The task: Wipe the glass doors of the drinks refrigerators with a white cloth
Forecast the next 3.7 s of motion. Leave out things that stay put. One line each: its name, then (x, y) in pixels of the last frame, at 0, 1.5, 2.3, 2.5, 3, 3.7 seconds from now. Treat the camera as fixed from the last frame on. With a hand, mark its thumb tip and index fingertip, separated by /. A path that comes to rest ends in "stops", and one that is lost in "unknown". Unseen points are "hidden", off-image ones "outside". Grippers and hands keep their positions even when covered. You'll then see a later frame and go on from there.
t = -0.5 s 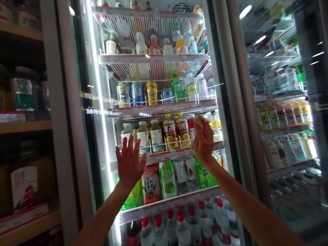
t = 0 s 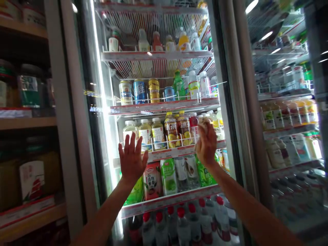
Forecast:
white cloth: (204, 127) hidden (186, 192) (235, 179) (212, 188) (154, 192)
left hand: (147, 150)/(142, 136) (158, 189)/(158, 176) (163, 208)/(162, 194) (163, 220)/(163, 204) (160, 232)/(161, 214) (163, 220)/(158, 204)

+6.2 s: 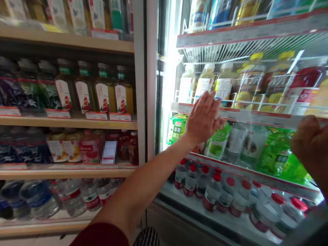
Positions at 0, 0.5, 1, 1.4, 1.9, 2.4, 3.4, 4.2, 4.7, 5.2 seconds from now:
white cloth: (217, 120) (210, 81) (207, 71) (203, 68) (179, 73) (181, 83) (186, 63) (232, 112) (238, 81) (254, 79)
left hand: (216, 117)/(217, 100) (210, 88)/(209, 64) (209, 81)/(206, 55) (207, 80)/(210, 54) (185, 85)/(183, 64) (187, 93)/(189, 78) (196, 75)/(200, 53) (230, 106)/(248, 91) (233, 80)/(250, 59) (251, 79)/(267, 60)

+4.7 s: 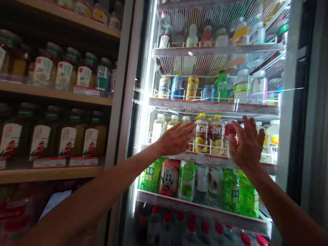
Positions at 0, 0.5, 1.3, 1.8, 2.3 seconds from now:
white cloth: (188, 139) (196, 138) (162, 103) (154, 111) (161, 118)
left hand: (185, 137)/(191, 126) (195, 138)/(201, 127) (169, 112)/(168, 101) (163, 120)/(163, 109) (169, 128)/(169, 113)

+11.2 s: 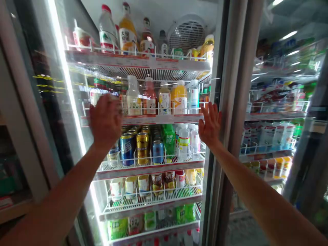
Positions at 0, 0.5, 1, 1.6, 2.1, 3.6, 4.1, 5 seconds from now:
white cloth: (116, 109) (140, 114) (155, 115) (135, 108) (126, 120) (168, 152) (161, 149) (141, 101)
left hand: (124, 114)/(121, 102) (144, 120)/(144, 110) (154, 119)/(158, 109) (142, 115)/(141, 104) (131, 126)/(132, 117) (160, 152)/(168, 144) (155, 155)/(162, 146) (145, 111)/(144, 98)

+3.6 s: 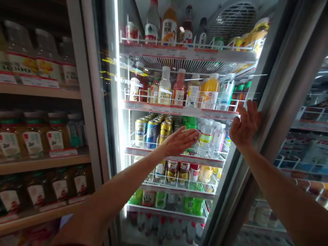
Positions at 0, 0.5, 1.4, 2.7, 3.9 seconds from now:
white cloth: (192, 142) (186, 138) (176, 90) (203, 106) (171, 113)
left hand: (184, 140)/(193, 135) (179, 143)/(187, 135) (177, 100)/(179, 88) (196, 110)/(205, 105) (172, 117)/(176, 108)

